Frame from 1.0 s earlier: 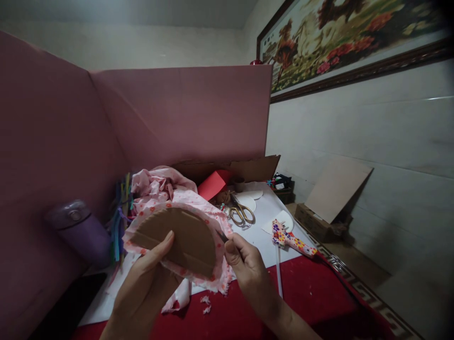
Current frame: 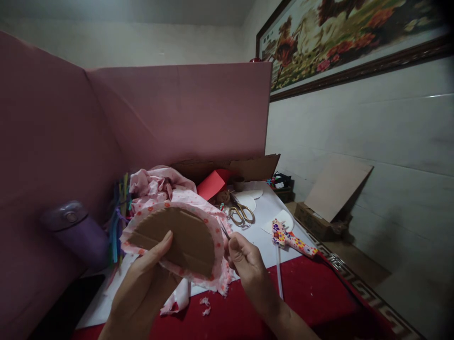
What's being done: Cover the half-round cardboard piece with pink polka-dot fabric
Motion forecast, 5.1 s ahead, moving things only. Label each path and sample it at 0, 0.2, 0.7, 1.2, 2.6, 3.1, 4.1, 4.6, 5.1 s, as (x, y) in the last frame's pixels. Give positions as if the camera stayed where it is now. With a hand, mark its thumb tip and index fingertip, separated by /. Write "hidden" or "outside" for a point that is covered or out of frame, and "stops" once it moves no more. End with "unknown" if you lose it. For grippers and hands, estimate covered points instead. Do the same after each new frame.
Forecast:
half-round cardboard piece: (175, 241) (177, 241) (177, 240) (176, 241) (179, 243) (179, 244) (180, 245) stops
cut pink polka-dot fabric piece: (179, 207) (180, 207) (180, 207) (180, 207) (182, 210) (182, 209) (184, 211) (183, 215) (184, 216)
left hand: (173, 236)/(175, 215) (176, 235)/(177, 215) (175, 234)/(177, 215) (174, 233)/(176, 213) (180, 237)/(180, 216) (180, 239)/(179, 220) (181, 239)/(184, 224) (183, 244)/(179, 220) (184, 245)/(180, 220)

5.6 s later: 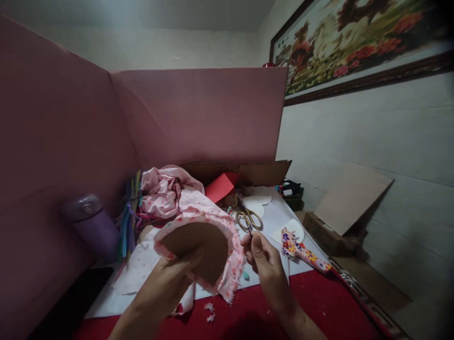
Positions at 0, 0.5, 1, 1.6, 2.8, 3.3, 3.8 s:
half-round cardboard piece: (199, 247) (206, 256) (182, 236) (160, 236) (132, 236) (119, 236) (116, 238)
cut pink polka-dot fabric piece: (202, 218) (206, 226) (182, 206) (161, 216) (126, 217) (114, 217) (110, 217)
small dark thread snips: (251, 234) (259, 248) (262, 239) (212, 317) (318, 250) (260, 276) (309, 242)
left hand: (204, 248)/(202, 227) (210, 257)/(212, 242) (180, 231)/(182, 216) (163, 235)/(164, 220) (137, 233)/(134, 220) (124, 233)/(117, 225) (122, 234)/(113, 224)
right hand: (253, 237)/(244, 250) (243, 242)/(246, 251) (250, 237)/(250, 244) (228, 325)/(212, 313) (321, 253)/(311, 245) (262, 280)/(254, 284) (307, 245)/(302, 239)

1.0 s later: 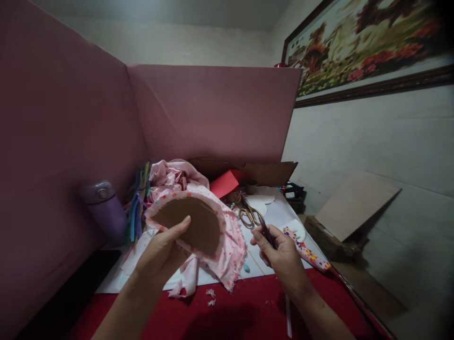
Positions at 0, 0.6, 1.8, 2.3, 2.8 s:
half-round cardboard piece: (190, 223) (168, 223) (142, 220) (131, 219) (128, 220)
cut pink polka-dot fabric piece: (192, 195) (169, 204) (138, 202) (127, 201) (124, 201)
small dark thread snips: (266, 231) (213, 300) (318, 248) (261, 268) (310, 239)
left hand: (189, 218)/(192, 204) (171, 222)/(172, 208) (147, 218)/(145, 206) (135, 217)/(129, 209) (134, 218)/(126, 208)
right hand: (254, 229)/(253, 236) (227, 309)/(213, 297) (321, 251)/(312, 242) (262, 272)/(254, 275) (308, 242)/(304, 237)

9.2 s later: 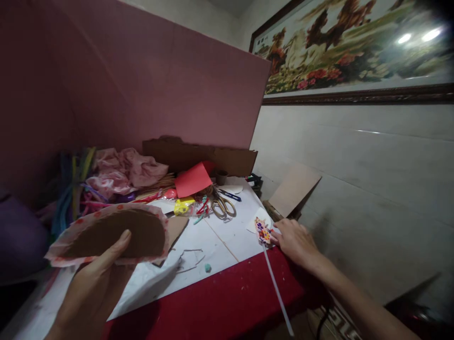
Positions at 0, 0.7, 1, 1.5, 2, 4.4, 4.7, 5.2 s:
half-round cardboard piece: (117, 235) (111, 234) (91, 235) (148, 251) (158, 254) hidden hidden hidden
cut pink polka-dot fabric piece: (110, 211) (105, 208) (81, 209) (149, 221) (153, 225) hidden (255, 266) (257, 262)
spare half-round cardboard piece: (175, 230) (175, 230) (175, 230) hidden hidden (143, 220) (139, 222) (103, 229)
left hand: (131, 231)/(128, 214) (122, 232)/(117, 215) (106, 231)/(96, 213) (153, 244)/(155, 227) (159, 253)/(170, 234) (135, 231)/(136, 211) (143, 230)/(148, 218) (156, 223)/(169, 216)
right hand: (274, 234)/(273, 235) (272, 241)/(270, 235) (296, 241)/(293, 239) (194, 243)/(189, 237) (183, 248)/(186, 244) unknown

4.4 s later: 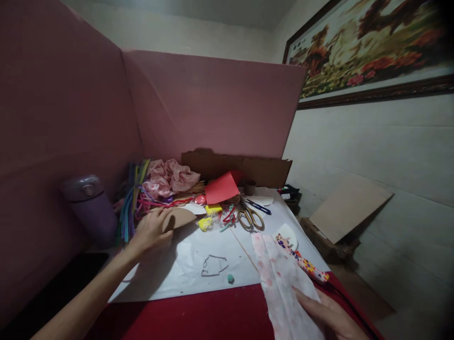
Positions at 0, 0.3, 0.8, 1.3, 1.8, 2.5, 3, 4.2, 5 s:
half-round cardboard piece: hidden hidden hidden hidden hidden hidden (182, 227) (164, 222) (198, 263)
cut pink polka-dot fabric piece: hidden (279, 284) (282, 281) (276, 285) (243, 283) (228, 277) (261, 240) (212, 275) (203, 301)
spare half-round cardboard piece: (177, 218) (175, 220) (143, 223) stops
left hand: (171, 227)/(174, 210) (177, 227)/(182, 218) (188, 223)/(199, 218) (207, 234)/(210, 231) (217, 238)/(227, 249) (221, 264)/(230, 254) (179, 227)/(182, 228) (159, 222)/(158, 218) (197, 240)/(200, 251)

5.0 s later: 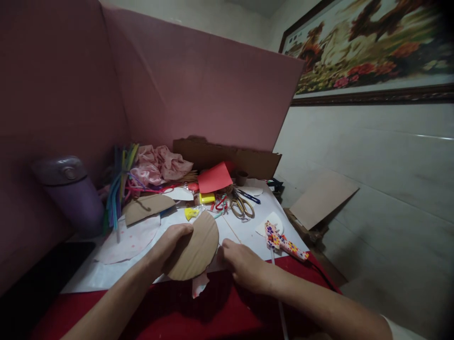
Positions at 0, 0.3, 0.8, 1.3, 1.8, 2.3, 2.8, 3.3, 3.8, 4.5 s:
half-round cardboard piece: (195, 248) (195, 240) (189, 225) (193, 228) (198, 232) (204, 236) (202, 250) (199, 233) (206, 215) (225, 223)
cut pink polka-dot fabric piece: (201, 282) (210, 265) (217, 230) (200, 246) (203, 244) (199, 272) (224, 237) (199, 202) (216, 182) (236, 186)
left hand: (194, 227)/(197, 238) (193, 224)/(200, 234) (183, 217)/(191, 216) unknown
right hand: (229, 264)/(222, 262) (228, 223)/(221, 222) (218, 217)/(215, 220) (204, 221)/(207, 223) (211, 215)/(215, 214) (218, 260)/(209, 261) (219, 282)/(213, 280) (219, 271)/(216, 269) (236, 228)/(221, 217) (238, 217)/(239, 221)

